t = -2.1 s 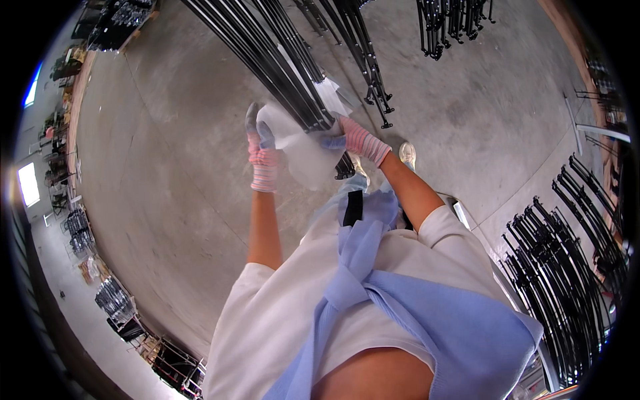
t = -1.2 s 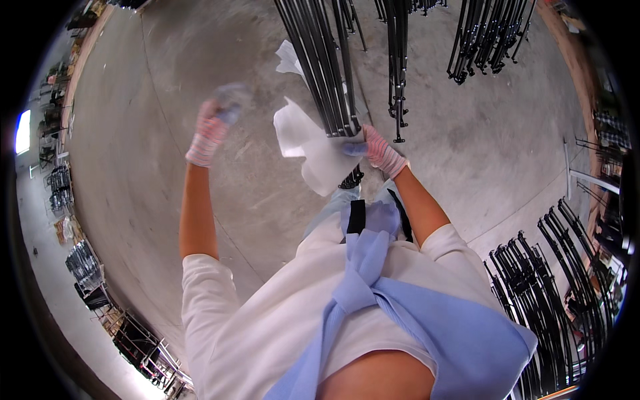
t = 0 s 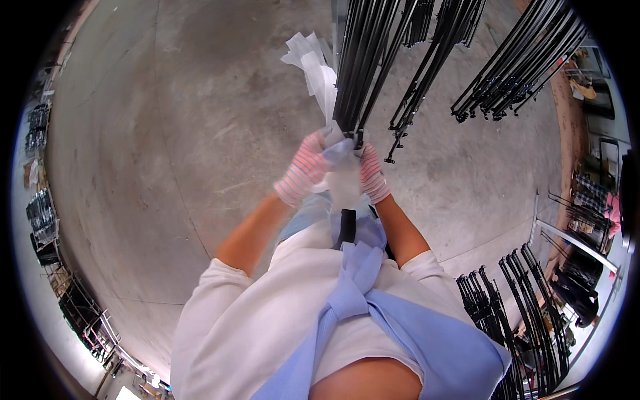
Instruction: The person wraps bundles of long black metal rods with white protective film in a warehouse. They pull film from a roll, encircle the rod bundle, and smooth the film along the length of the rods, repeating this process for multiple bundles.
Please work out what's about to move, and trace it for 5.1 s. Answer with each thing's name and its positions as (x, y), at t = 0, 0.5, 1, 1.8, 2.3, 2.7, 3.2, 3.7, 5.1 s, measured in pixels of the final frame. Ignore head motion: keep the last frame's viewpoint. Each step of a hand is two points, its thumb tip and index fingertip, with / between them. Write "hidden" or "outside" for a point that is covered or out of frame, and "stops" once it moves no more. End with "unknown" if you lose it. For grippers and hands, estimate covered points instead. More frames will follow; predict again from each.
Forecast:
bundle of long black metal rods: (362, 58) (360, 54) (366, 55) (363, 53) outside outside outside outside (402, 33)
white foam wrapping sheet: (340, 168) (359, 144) (364, 151) (344, 157) (345, 158) (341, 142) (372, 125) (379, 134) (372, 141)
roll of stretch film: hidden hidden hidden hidden hidden hidden hidden (424, 127) (396, 146)
left hand: (346, 140)/(354, 134) (349, 147)/(342, 125) (360, 136)/(360, 127) (339, 136)/(342, 127) (345, 155)/(356, 138) (346, 124)/(351, 117) (346, 110)/(355, 104) (369, 115)/(375, 100) (368, 129)/(372, 122)
right hand: (339, 154)/(339, 142) (335, 151)/(339, 134) (369, 161)/(368, 153) (345, 137)/(338, 136) (349, 145)/(340, 142) (412, 22)/(412, 21) unknown

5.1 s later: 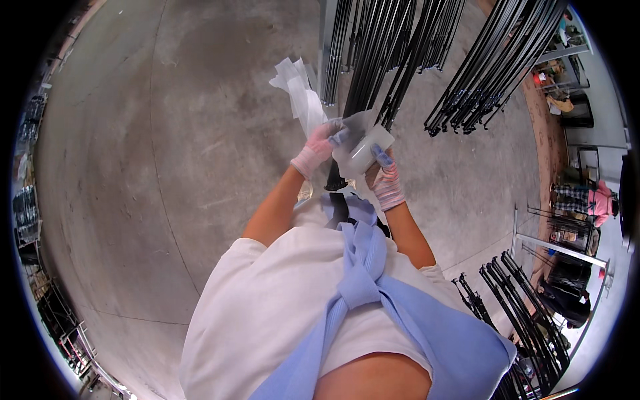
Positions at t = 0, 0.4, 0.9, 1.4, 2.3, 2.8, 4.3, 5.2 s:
bundle of long black metal rods: (376, 50) (383, 47) (396, 42) (398, 54) (400, 58) (401, 60) (394, 41) (398, 28)
white foam wrapping sheet: (350, 140) (357, 135) (362, 138) (366, 137) (375, 130) (366, 147) (361, 162) (347, 167)
roll of stretch film: (371, 149) (373, 142) (378, 155) (371, 165) (350, 149) (384, 154) (396, 145) (334, 120)
left hand: (347, 134)/(350, 129) (354, 138)/(356, 136) (355, 140)/(361, 131) (353, 170)/(366, 146) (344, 133)/(348, 125) (344, 131)/(348, 129) (363, 146)/(366, 141) (342, 149)/(340, 148)
right hand: (374, 149)/(377, 132) (364, 153)/(381, 128) (392, 154)/(382, 138) (391, 153)/(375, 151) (353, 158)/(367, 136) (365, 163)/(385, 142) (396, 138)/(396, 126) (355, 108)/(343, 100)

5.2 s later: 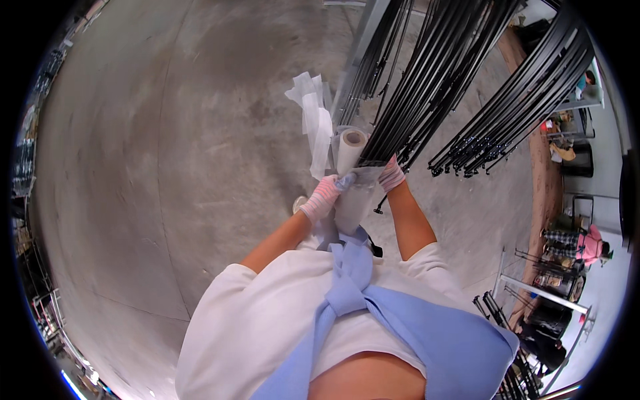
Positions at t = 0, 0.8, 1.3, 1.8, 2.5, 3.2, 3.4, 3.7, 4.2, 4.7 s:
bundle of long black metal rods: (430, 75) (438, 72) (436, 71) (424, 86) (389, 89) (381, 89) (388, 94) (393, 100) (375, 101) (363, 89)
white foam wrapping sheet: (355, 198) (353, 199) (350, 209) (368, 212) (361, 195) (349, 193) (352, 194) (352, 204) (346, 204) (331, 189)
roll of stretch film: (350, 150) (343, 151) (339, 183) (378, 190) (395, 191) (330, 165) (332, 164) (329, 167) (325, 186) (386, 259)
left hand: (353, 179)/(350, 178) (346, 175)/(354, 153) (335, 204)/(345, 171) (368, 209)/(367, 176) (367, 166)/(374, 162) (340, 174)/(333, 145) (338, 181)/(337, 162) (335, 183)/(342, 161) (328, 204)/(334, 178) (357, 257)/(374, 234)
right hand: (372, 143)/(362, 132) (374, 167)/(371, 157) (365, 164)/(365, 156) (390, 190)/(390, 168) (394, 176)/(394, 171) (339, 165)/(332, 161) (345, 174)/(339, 168) (352, 184)/(348, 176) (344, 181)/(343, 173) (337, 171)/(334, 163)

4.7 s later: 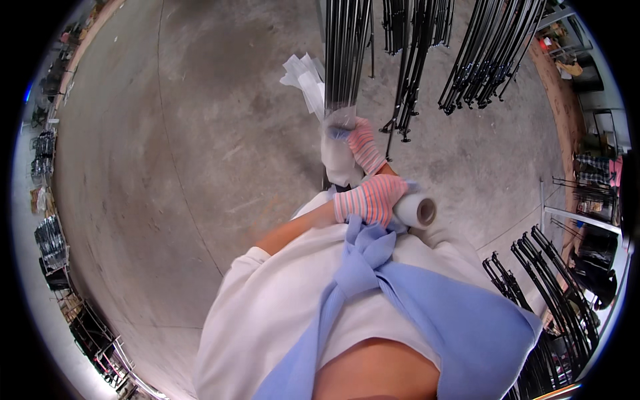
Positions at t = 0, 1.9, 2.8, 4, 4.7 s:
bundle of long black metal rods: (345, 50) outside stops
white foam wrapping sheet: (338, 152) hidden hidden (372, 106) (372, 106)
roll of stretch film: (412, 208) (276, 115) (275, 113) (396, 207) (451, 208)
white foam wrapping strip: hidden (313, 96) (299, 101) (429, 196) (476, 198)
left hand: (381, 214)/(393, 184) (284, 112)/(280, 115) (277, 112)/(278, 112) (382, 224)/(395, 197) (440, 223)/(456, 192)
right hand: (341, 134)/(335, 127) (316, 102)/(322, 101) (304, 99)/(308, 104) (482, 331)/(488, 311) (495, 194)/(493, 187)

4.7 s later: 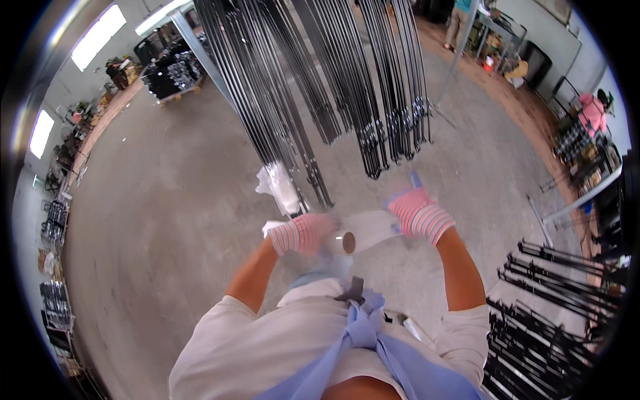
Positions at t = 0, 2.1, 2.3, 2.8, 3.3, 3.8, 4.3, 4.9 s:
roll of stretch film: (338, 243) outside outside outside hidden hidden hidden hidden
white foam wrapping strip: (368, 229) (182, 30) (181, 32) (185, 28) (233, 53) (378, 152) (333, 157) (357, 142)
bundle of long black metal rods: (280, 100) (280, 100) (280, 100) (280, 100) (280, 100) (280, 100) (280, 100) (284, 85)
left hand: (329, 258)/(341, 229) outside outside/(167, 1) (171, 1)/(160, 9) (170, 11)/(165, 4) (286, 187)/(286, 183) (297, 176)/(294, 172) (321, 161)/(318, 158)
right hand: (394, 219)/(392, 214) (210, 4)/outside (213, 3)/outside (214, 2)/outside (276, 21)/(269, 19) (380, 137)/(379, 140) (322, 155)/(314, 158) (329, 162)/(323, 164)

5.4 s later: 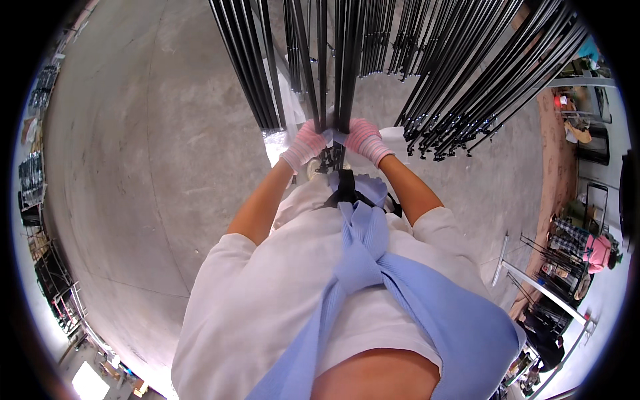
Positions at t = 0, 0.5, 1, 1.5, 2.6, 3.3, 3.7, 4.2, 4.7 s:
white foam wrapping strip: (390, 140) (398, 130) (401, 129) hidden hidden hidden (424, 197) (414, 201) (397, 232)
bundle of long black metal rods: (338, 65) (337, 68) (368, 82) (438, 149) outside (427, 67) (418, 154) (405, 158) (393, 150)
left hand: (331, 131)/(337, 116) (314, 128)/(311, 122) (341, 135)/(349, 118) (358, 162)/(361, 140) (357, 84)/(358, 78) (366, 117)/(368, 106) (374, 161)/(381, 144) (368, 155)/(374, 137) (358, 152)/(364, 138)
right hand: (335, 136)/(342, 129) (350, 129)/(344, 121) (353, 142)/(351, 130) (357, 177)/(349, 165) (347, 178)/(343, 167) (364, 160)/(369, 159) (384, 193)/(381, 184) (399, 217)/(389, 214) (426, 224)/(419, 221)

